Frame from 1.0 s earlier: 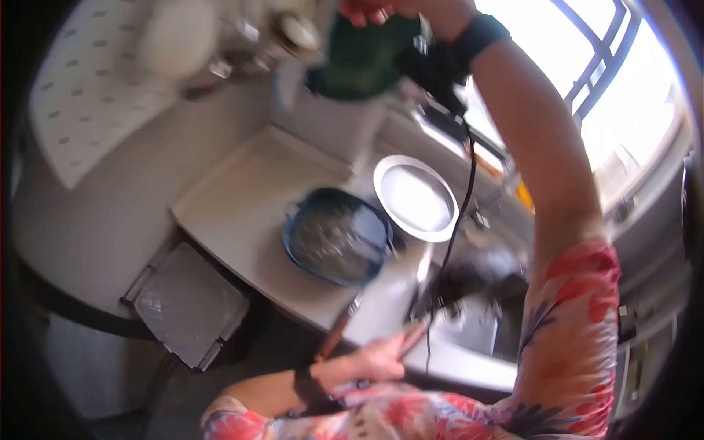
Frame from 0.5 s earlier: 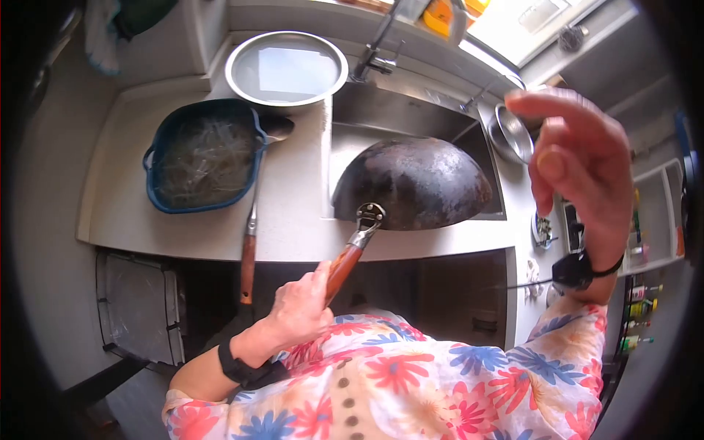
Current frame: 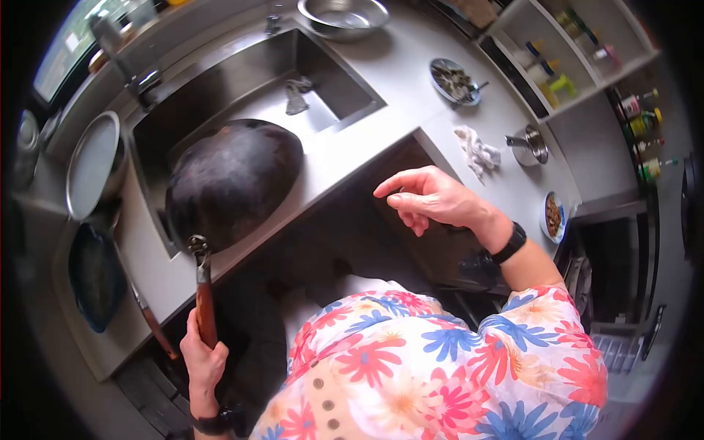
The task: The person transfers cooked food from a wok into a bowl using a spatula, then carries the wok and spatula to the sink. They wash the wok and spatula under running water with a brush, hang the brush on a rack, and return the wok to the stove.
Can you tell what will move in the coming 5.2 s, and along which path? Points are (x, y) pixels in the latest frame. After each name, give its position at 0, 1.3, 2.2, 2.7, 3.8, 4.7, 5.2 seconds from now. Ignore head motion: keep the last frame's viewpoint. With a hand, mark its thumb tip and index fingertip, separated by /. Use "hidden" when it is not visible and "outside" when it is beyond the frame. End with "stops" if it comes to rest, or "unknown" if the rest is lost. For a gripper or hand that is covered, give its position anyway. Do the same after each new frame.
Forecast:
black wok with wooden handle: (233, 183) (199, 88) (197, 110) (488, 156) (626, 309) (610, 297) (600, 314)
left hand: (217, 343)/(200, 308) (238, 289)/(227, 276) (198, 281)/(211, 260) (346, 359)/(365, 327) (598, 298)/(596, 305) (596, 242)/(595, 254) (590, 304)/(588, 304)
right hand: (394, 197)/(379, 197) (449, 172)/(441, 174) (425, 238)/(420, 240) (466, 308)/(458, 304) (515, 394)/(509, 392) (529, 370)/(523, 368) (512, 385)/(506, 383)

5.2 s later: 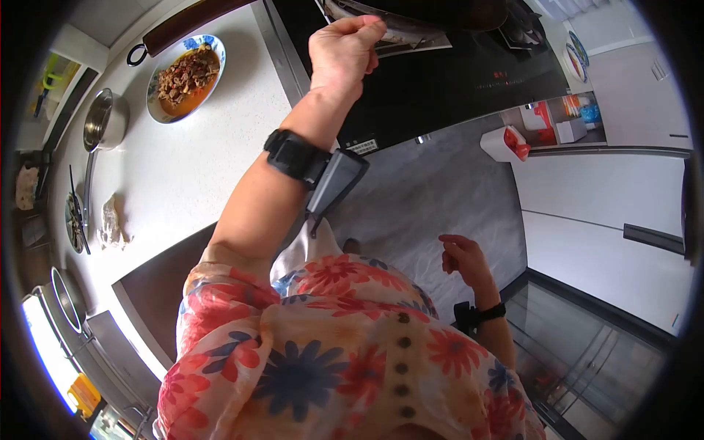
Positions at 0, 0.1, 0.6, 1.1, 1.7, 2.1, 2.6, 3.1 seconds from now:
left hand: (384, 24)/(384, 26) (390, 21)/(390, 22) (365, 30)/(368, 32) (89, 314)/(95, 317) (187, 194)/(185, 188) (224, 161)/(220, 158) stops
right hand: (448, 243)/(440, 241) (451, 248)/(444, 245) (458, 253)/(450, 251) (439, 202)/(432, 201) (425, 145)/(423, 150) (427, 140)/(416, 147) (413, 140)/(415, 142) (412, 141)/(424, 142)

